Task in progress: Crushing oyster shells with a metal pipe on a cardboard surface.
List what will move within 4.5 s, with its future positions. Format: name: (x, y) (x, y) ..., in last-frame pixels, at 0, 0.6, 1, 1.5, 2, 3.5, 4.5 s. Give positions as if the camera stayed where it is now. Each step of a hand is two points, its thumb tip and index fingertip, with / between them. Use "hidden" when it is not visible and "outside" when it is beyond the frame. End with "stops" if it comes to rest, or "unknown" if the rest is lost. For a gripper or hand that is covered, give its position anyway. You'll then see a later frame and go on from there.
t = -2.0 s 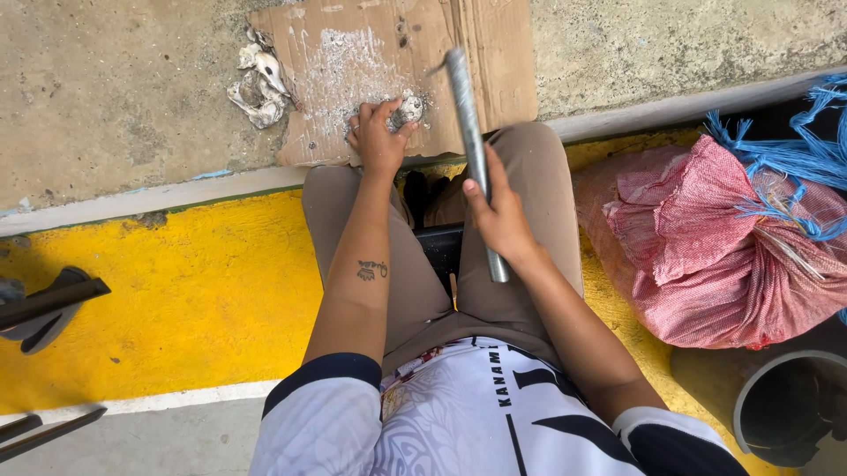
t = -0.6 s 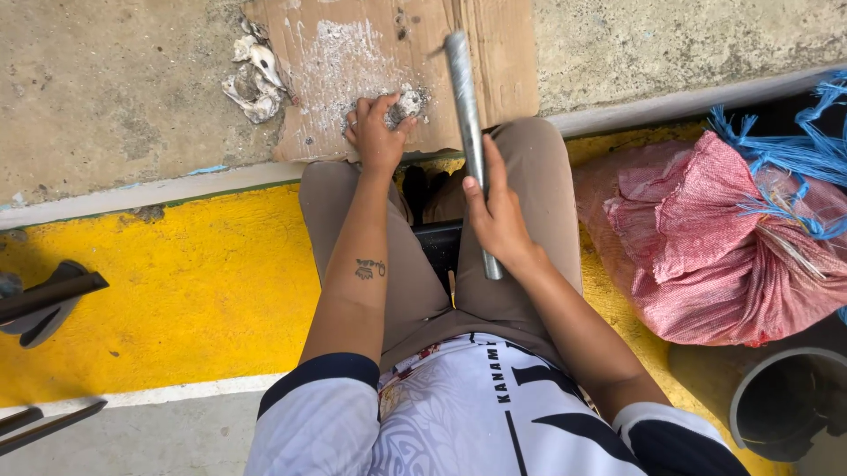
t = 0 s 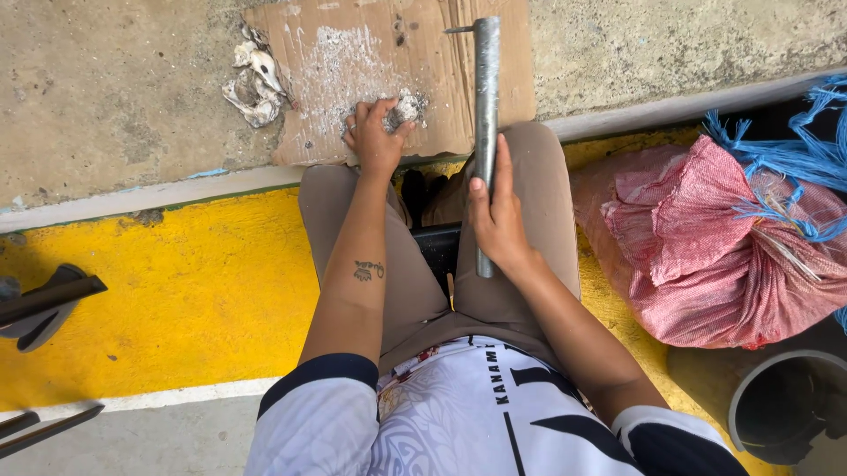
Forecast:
metal pipe with a nail spike: (486, 145) (465, 178) (462, 177) (473, 183) (460, 181) (469, 183) (470, 179)
left hand: (414, 129)/(396, 105) (414, 127)/(395, 103) (415, 126)/(397, 103) (416, 126)/(400, 102) (416, 126)/(400, 102) (397, 102)/(394, 100) (370, 112)/(381, 104)
right hand: (471, 181)/(498, 140) (460, 188)/(478, 145) (462, 182)/(482, 139) (471, 185)/(474, 162) (448, 202)/(472, 155) (461, 195)/(470, 162) (459, 200)/(479, 160)

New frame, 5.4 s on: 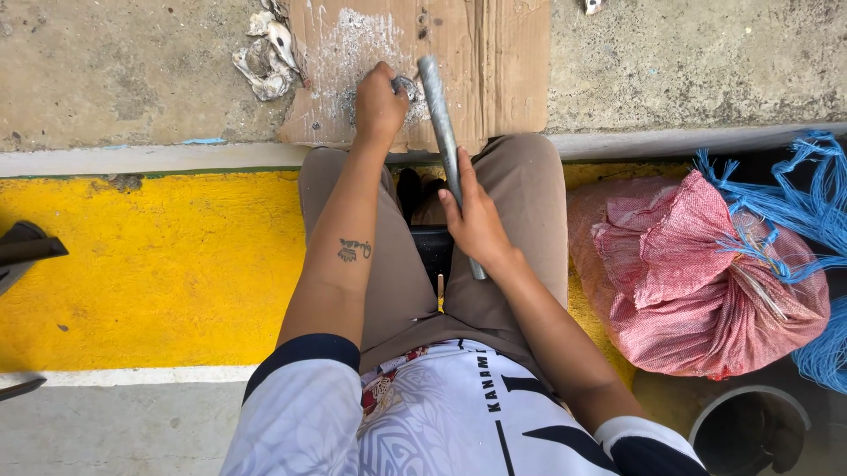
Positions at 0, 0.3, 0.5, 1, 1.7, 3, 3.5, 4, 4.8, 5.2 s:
metal pipe with a nail spike: (453, 168) (456, 162) (453, 175) (456, 160) (458, 173) (496, 169) (490, 160) (494, 159) (476, 172) (472, 167)
left hand: (400, 87)/(391, 76) (402, 90)/(393, 76) (403, 95)/(394, 79) (401, 94)/(396, 79) (403, 91)/(395, 75) (227, 40)/outside outside unknown
right hand: (444, 193)/(466, 148) (446, 192)/(471, 147) (445, 194)/(467, 152) (446, 192)/(470, 145) (449, 192)/(471, 152) (478, 180)/(507, 148) (473, 172)/(502, 140) (475, 170)/(503, 138) (461, 191)/(490, 151) (458, 192)/(488, 149)

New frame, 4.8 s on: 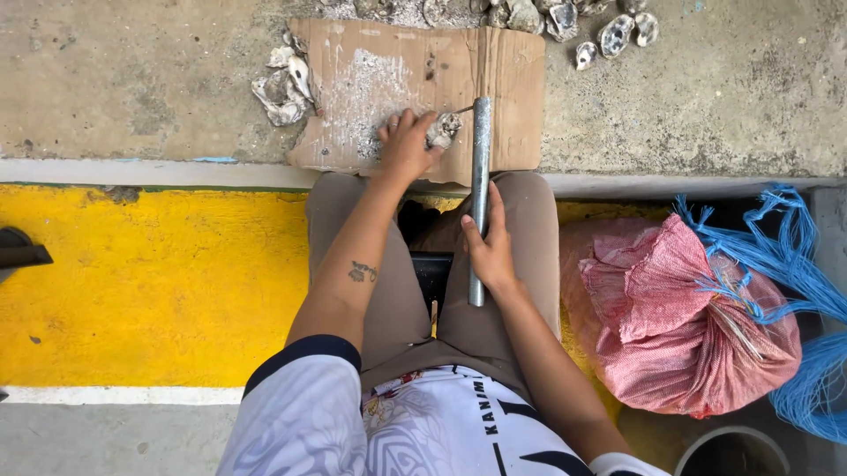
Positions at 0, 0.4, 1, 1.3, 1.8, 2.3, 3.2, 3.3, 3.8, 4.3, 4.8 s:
metal pipe with a nail spike: (479, 201) (477, 197) (475, 198) (487, 187) (470, 195) (472, 197) (481, 182) (475, 190) (468, 193) (478, 183) (474, 186)

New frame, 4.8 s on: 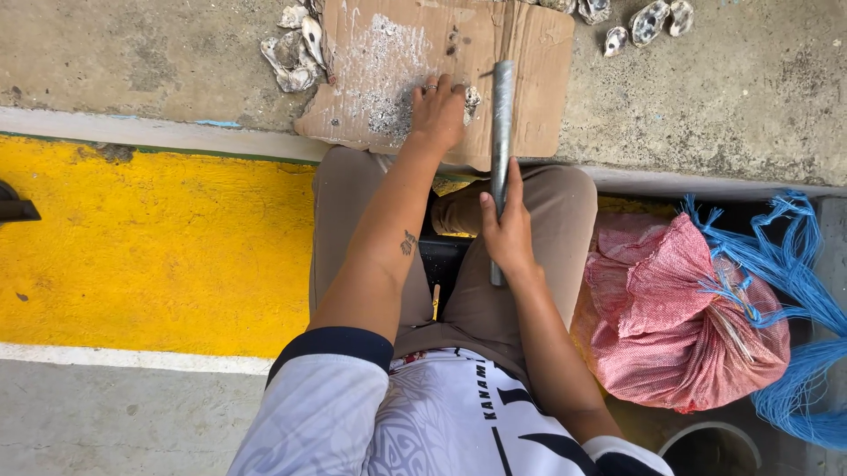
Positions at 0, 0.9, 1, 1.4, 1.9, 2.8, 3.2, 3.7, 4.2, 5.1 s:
metal pipe with a nail spike: (499, 173) (497, 176) (505, 166) (512, 158) (511, 161) (498, 175) (498, 175) (508, 162) (527, 186) (527, 185)
rough oyster shell with white interior: (470, 102) (470, 98) (471, 96) (472, 93) (473, 96) (470, 96) (470, 98) (469, 91) (466, 105) (458, 72)
left hand: (452, 121)/(457, 93) (456, 126)/(460, 88) (455, 123)/(459, 88) (453, 117)/(459, 87) (453, 115)/(459, 86) (454, 121)/(459, 87) (456, 119)/(458, 88) (449, 113)/(457, 86) (462, 132)/(453, 90) (442, 51)/(445, 50)
right hand: (484, 193)/(517, 159) (488, 189)/(518, 152) (491, 187)/(524, 150) (496, 186)/(530, 147) (495, 185)/(528, 145) (490, 188)/(518, 153) (488, 190)/(516, 153) (492, 188)/(522, 151) (520, 187)/(540, 164) (519, 190)/(540, 167)

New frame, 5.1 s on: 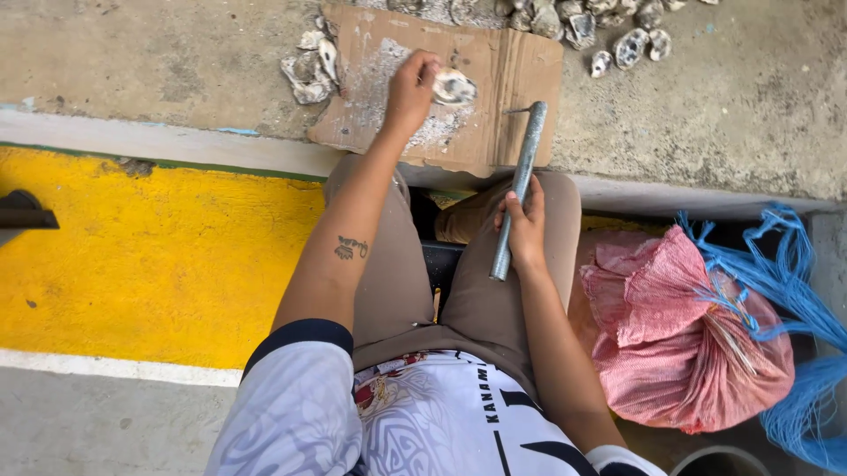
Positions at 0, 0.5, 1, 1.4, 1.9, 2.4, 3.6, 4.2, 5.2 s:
metal pipe with a nail spike: (517, 190) (521, 191) (522, 195) (523, 192) (525, 178) (529, 177) (490, 207) (479, 200) (470, 209)
rough oyster shell with white interior: (453, 87) (447, 152) hidden hidden hidden hidden hidden hidden hidden
left hand: (439, 69)/(441, 68) (431, 152)/(440, 144) (108, 16)/(68, 18) (334, 41)/(315, 19) (501, 36)/(507, 18) (539, 29)/outside (432, 153)/(428, 118) (439, 147)/(434, 125) (436, 149)/(434, 129)
right hand: (510, 194)/(530, 174) (509, 198)/(531, 176) (510, 200)/(531, 179) (508, 196)/(530, 177) (513, 182)/(534, 166) (517, 178)/(533, 163) (475, 222)/(502, 188) (462, 226)/(493, 187) (461, 229)/(488, 189)

